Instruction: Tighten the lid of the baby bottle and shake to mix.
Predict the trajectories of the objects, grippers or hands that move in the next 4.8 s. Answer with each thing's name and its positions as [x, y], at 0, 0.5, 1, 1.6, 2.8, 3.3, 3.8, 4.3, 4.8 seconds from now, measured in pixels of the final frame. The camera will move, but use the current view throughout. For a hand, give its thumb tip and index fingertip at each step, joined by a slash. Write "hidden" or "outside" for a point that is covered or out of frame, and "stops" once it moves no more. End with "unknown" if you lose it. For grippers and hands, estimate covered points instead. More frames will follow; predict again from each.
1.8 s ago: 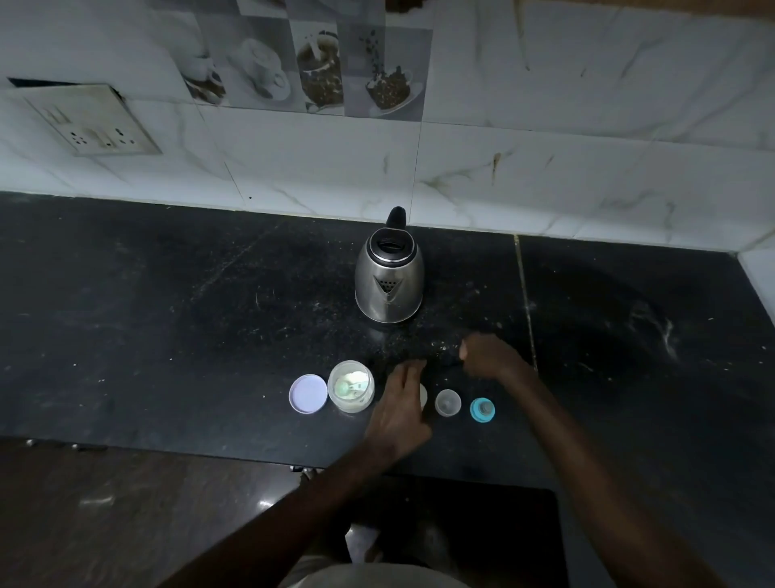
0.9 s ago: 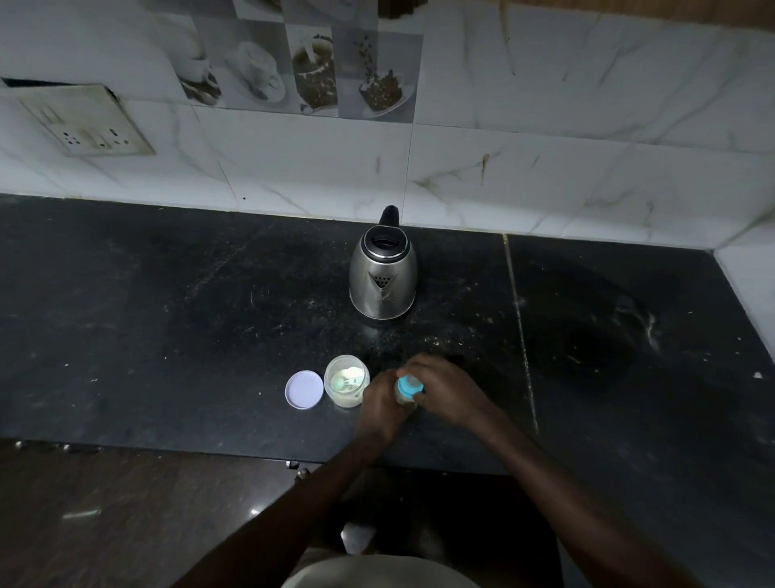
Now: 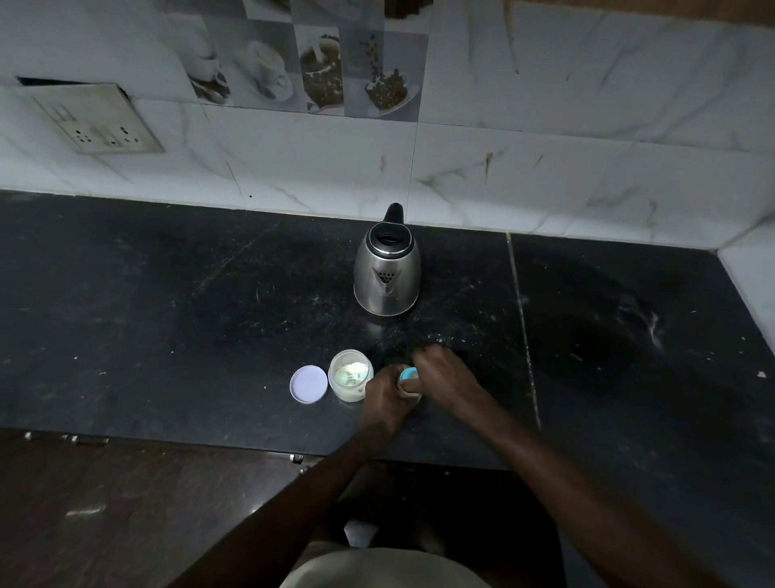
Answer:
right hand: [404, 383]/[420, 363] [413, 391]/[408, 372] [404, 386]/[417, 365] [410, 392]/[411, 366] [402, 390]/[415, 369] [416, 390]/[408, 373] [420, 394]/[414, 374] [410, 379]/[422, 363] [408, 386]/[419, 362]

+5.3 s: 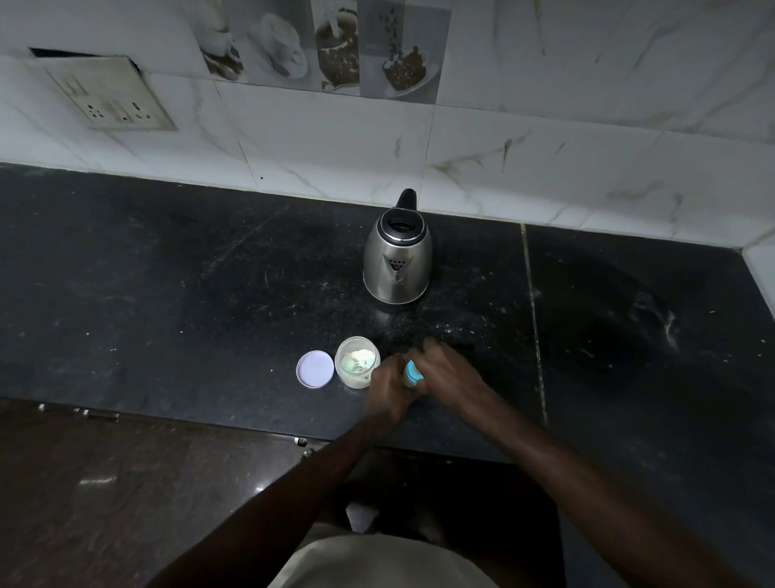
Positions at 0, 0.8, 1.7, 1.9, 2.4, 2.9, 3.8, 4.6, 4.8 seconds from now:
clear plastic bottle cap: hidden hidden [443, 384] [447, 364] [425, 363] [418, 369] stops
right hand: [417, 381]/[414, 360] [417, 382]/[416, 357] [441, 394]/[438, 381] [442, 369]/[448, 359] [432, 381]/[421, 351] [433, 382]/[417, 361] [420, 384]/[423, 353] [419, 366]/[419, 357] [419, 363]/[426, 354]

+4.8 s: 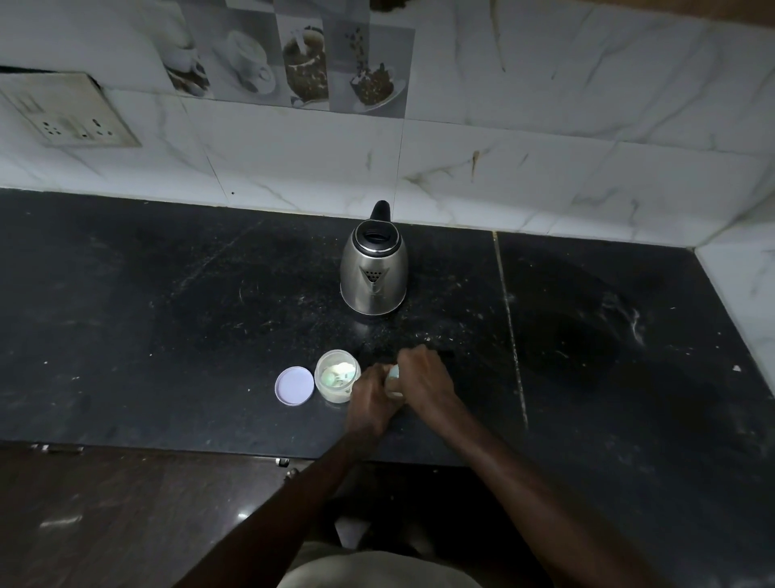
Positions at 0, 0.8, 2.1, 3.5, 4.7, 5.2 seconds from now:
clear baby bottle with milk: [394, 393] [397, 397] [409, 385] [386, 370] [444, 346] [419, 343]
teal screw ring with nipple: [392, 387] [397, 388] [410, 350] [406, 333] [493, 323] [461, 319]
clear plastic bottle cap: [395, 377] [398, 383] [412, 331] [414, 318] [515, 314] [480, 309]
left hand: [407, 392]/[397, 378] [410, 395]/[396, 376] [419, 383]/[398, 348] [359, 319]/[384, 337] [348, 309]/[354, 321] [357, 300]/[394, 311]
right hand: [399, 373]/[406, 364] [391, 360]/[419, 362] [413, 348]/[422, 296] [368, 353]/[424, 295] [460, 318]/[520, 299] [435, 320]/[498, 296]

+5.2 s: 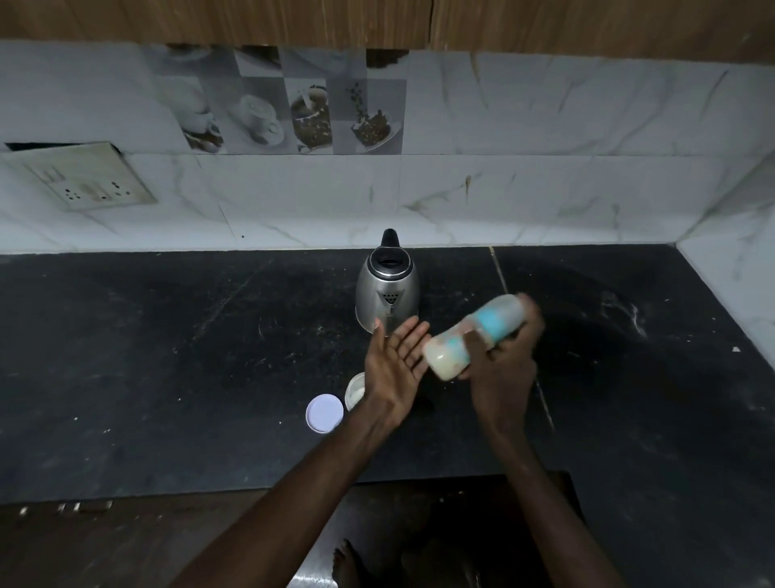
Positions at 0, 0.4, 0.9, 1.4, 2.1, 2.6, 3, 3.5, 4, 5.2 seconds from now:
clear baby bottle with milk: [453, 350] [429, 371] [430, 368] [433, 358] [431, 348] [423, 361] [447, 333] [434, 356] [422, 363] [424, 366]
teal screw ring with nipple: [488, 324] [456, 340] [457, 336] [458, 326] [460, 320] [449, 330] [478, 307] [466, 332] [449, 335] [453, 341]
clear plastic bottle cap: [505, 313] [468, 326] [470, 323] [471, 311] [474, 307] [460, 317] [494, 293] [480, 319] [464, 321] [466, 327]
left hand: [384, 319]/[417, 327] [393, 332]/[426, 340] [381, 332]/[415, 337] [384, 328]/[417, 332] [383, 320]/[420, 321] [385, 318]/[422, 319] [380, 318]/[417, 318] [389, 318]/[426, 318] [383, 319]/[422, 319] [389, 328]/[424, 330]
right hand: [465, 328]/[519, 299] [443, 341]/[493, 307] [444, 339]/[494, 304] [446, 327]/[498, 288] [440, 322]/[489, 291] [423, 350]/[468, 296] [454, 319]/[514, 279] [433, 346]/[487, 303] [429, 347]/[475, 304] [429, 349]/[475, 312]

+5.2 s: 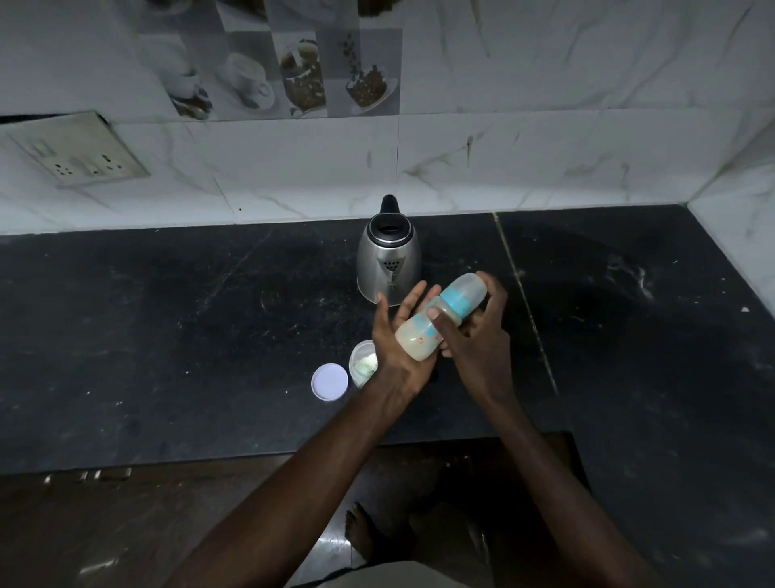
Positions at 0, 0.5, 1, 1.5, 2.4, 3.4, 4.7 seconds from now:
clear baby bottle with milk: [426, 330] [472, 289] [455, 310] [447, 323] [442, 333] [504, 288] [489, 291]
teal screw ring with nipple: [455, 303] [516, 272] [488, 287] [470, 295] [470, 303] [552, 277] [533, 277]
clear plastic bottle cap: [469, 289] [537, 264] [506, 273] [484, 279] [484, 287] [575, 271] [554, 270]
right hand: [431, 312]/[477, 274] [478, 283]/[538, 256] [459, 299]/[521, 261] [450, 308]/[497, 264] [449, 315]/[495, 269] [520, 278]/[593, 262] [502, 280]/[564, 262]

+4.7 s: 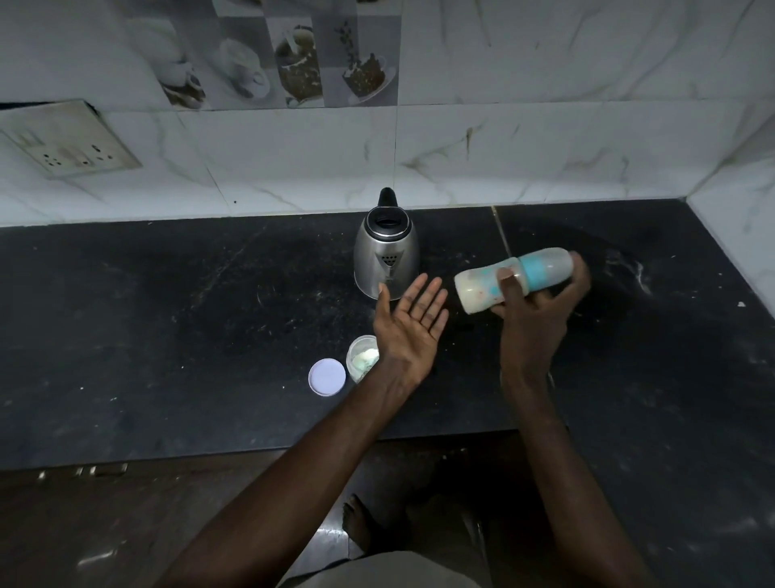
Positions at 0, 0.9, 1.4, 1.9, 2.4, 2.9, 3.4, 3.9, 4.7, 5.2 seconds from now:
clear baby bottle with milk: [488, 287] [457, 302] [432, 323] [481, 285] [439, 332] [474, 297] [452, 325] [443, 343] [469, 294] [430, 340]
teal screw ring with nipple: [533, 273] [494, 278] [454, 289] [524, 270] [463, 301] [518, 283] [485, 299] [471, 313] [512, 281] [456, 309]
clear plastic bottle cap: [553, 265] [513, 266] [465, 273] [546, 263] [476, 286] [539, 276] [503, 285] [485, 299] [532, 275] [467, 294]
right hand: [501, 276]/[564, 258] [470, 285]/[528, 255] [437, 299]/[483, 254] [492, 272]/[559, 253] [445, 317]/[488, 269] [487, 287]/[546, 263] [464, 308]/[522, 269] [451, 318]/[504, 280] [483, 279]/[538, 263] [438, 316]/[479, 278]

